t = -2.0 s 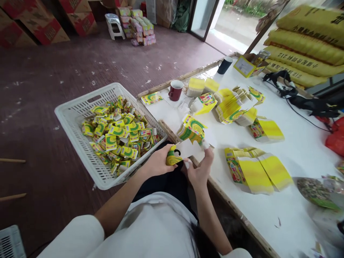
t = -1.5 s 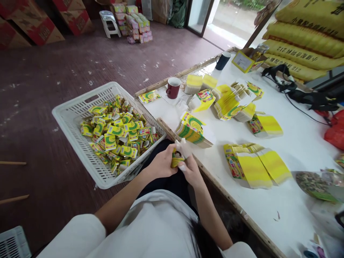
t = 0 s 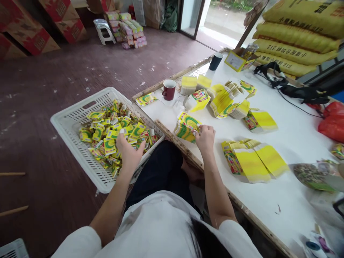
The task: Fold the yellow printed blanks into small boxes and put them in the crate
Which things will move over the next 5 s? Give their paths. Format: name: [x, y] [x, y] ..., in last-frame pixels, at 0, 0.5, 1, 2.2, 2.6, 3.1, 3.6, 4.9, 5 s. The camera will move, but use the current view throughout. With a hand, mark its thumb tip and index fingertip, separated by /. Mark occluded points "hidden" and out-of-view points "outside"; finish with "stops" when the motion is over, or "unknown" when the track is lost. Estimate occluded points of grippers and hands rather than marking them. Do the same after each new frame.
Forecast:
yellow printed box blank: [190, 123] [174, 134] [172, 150] [183, 155] [180, 152] [179, 151] [136, 130] hidden hidden
yellow printed box blank: hidden hidden [193, 121] [193, 121] [193, 121] [193, 121] [193, 122] [161, 149] [166, 147]
left hand: [145, 141]/[127, 131] [166, 146]/[170, 137] [169, 145]/[168, 144] [178, 165]/[181, 151] [174, 162]/[175, 146] [177, 159]/[173, 145] [158, 143]/[136, 133] [156, 141]/[167, 141] [167, 145]/[169, 142]
right hand: [195, 130]/[199, 127] [180, 146]/[186, 141] [176, 153]/[177, 151] unknown

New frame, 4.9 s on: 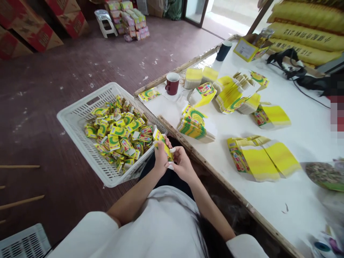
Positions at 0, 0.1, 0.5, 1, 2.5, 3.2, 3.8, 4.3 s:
yellow printed box blank: [163, 146] [168, 144] [175, 152] [184, 155] [176, 151] [153, 132] hidden hidden
yellow printed box blank: [195, 115] [195, 115] [195, 115] [195, 115] [195, 115] [195, 115] [192, 119] [166, 141]
left hand: [158, 138]/[170, 138] [169, 142]/[171, 139] [168, 157]/[169, 131] [178, 163]/[181, 147] [176, 159]/[174, 139] [161, 143]/[144, 129] [175, 152]/[171, 137] [164, 140]/[168, 139]
right hand: [165, 161]/[174, 153] [171, 156]/[177, 150] [186, 154]/[179, 155] [182, 150]/[178, 142] [181, 159]/[180, 155] [193, 133]/[198, 127] [194, 131]/[201, 127] [170, 153]/[175, 147]

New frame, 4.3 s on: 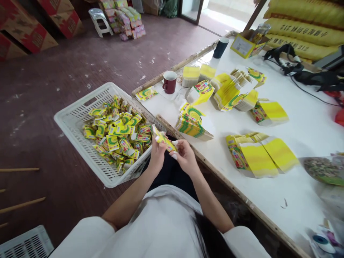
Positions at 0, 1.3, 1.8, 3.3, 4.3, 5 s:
yellow printed box blank: [164, 140] [181, 148] [179, 149] [141, 127] stops
yellow printed box blank: [193, 113] [193, 113] [193, 113] [191, 114] [168, 140] [179, 148]
left hand: [163, 139]/[167, 139] [175, 157]/[176, 140] [179, 156]/[175, 141] [178, 152]/[176, 142] unknown
right hand: [169, 152]/[174, 146] [182, 149]/[184, 134] [182, 157]/[182, 152] [196, 123]/[201, 119] [170, 154]/[174, 144] [183, 155]/[174, 161]

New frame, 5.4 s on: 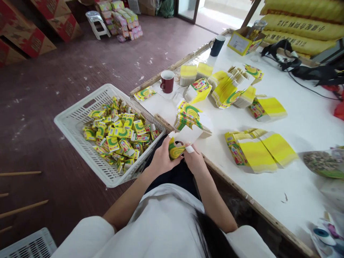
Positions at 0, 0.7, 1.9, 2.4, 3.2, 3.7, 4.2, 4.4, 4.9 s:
yellow printed box blank: [181, 145] [174, 148] hidden hidden hidden hidden hidden hidden hidden
yellow printed box blank: [190, 110] [190, 110] [190, 112] [190, 111] [156, 140] [168, 143] [167, 147] [176, 144] [176, 151]
left hand: [180, 156]/[173, 136] [175, 158]/[178, 140] [147, 135]/[134, 126] [166, 143]/[164, 137] [145, 133]/[157, 137] [157, 142]/[156, 127] [172, 166]/[164, 131] [172, 156]/[173, 141] [176, 159]/[177, 142]
right hand: [186, 142]/[184, 130] [171, 153]/[169, 138] [196, 118]/[200, 115] [193, 118]/[199, 116] [159, 158]/[168, 145] [183, 147]/[182, 145] [184, 149]/[177, 150] [183, 147]/[182, 141] [177, 144]/[173, 137]

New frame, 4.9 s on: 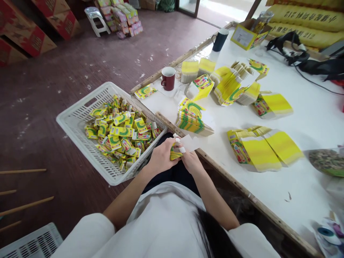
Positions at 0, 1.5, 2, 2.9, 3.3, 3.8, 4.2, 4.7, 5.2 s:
yellow printed box blank: [191, 108] [191, 108] [192, 111] [164, 136] [168, 141] [166, 150] [181, 151] [178, 144] [176, 146]
left hand: [178, 158]/[179, 140] [172, 153]/[173, 141] [157, 145]/[142, 129] [166, 137]/[166, 138] [163, 139]/[162, 139] [166, 155]/[162, 128] [180, 158]/[180, 141] [171, 153]/[172, 137] [174, 153]/[174, 138]
right hand: [179, 142]/[174, 135] [175, 151]/[174, 136] [196, 116]/[201, 115] [168, 151]/[173, 140] [174, 148]/[175, 148] [181, 150]/[175, 154] [180, 144]/[177, 135] [184, 147]/[179, 136] [179, 155]/[178, 140]

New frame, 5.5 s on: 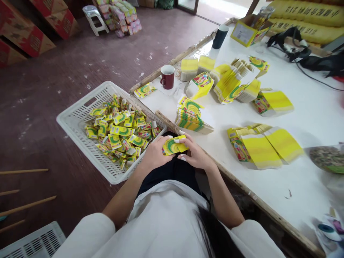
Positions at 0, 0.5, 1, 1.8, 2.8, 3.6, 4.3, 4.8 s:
yellow printed box blank: [190, 105] [190, 105] [192, 107] [168, 137] [181, 149] [174, 144] [156, 131] hidden
yellow printed box blank: hidden hidden hidden [191, 108] [191, 108] [191, 108] [191, 109] [185, 111]
left hand: [174, 154]/[174, 138] [174, 151]/[170, 136] [161, 142]/[150, 131] [168, 138]/[166, 135] [179, 157]/[181, 140] [174, 153]/[173, 137] [163, 140]/[150, 129] [156, 142]/[144, 124]
right hand: [179, 155]/[176, 143] [177, 146]/[183, 127] [196, 114]/[200, 113] [170, 148]/[174, 141] [179, 144]/[173, 134] [180, 149]/[176, 147] [196, 116]/[202, 114] [188, 125]/[195, 120]

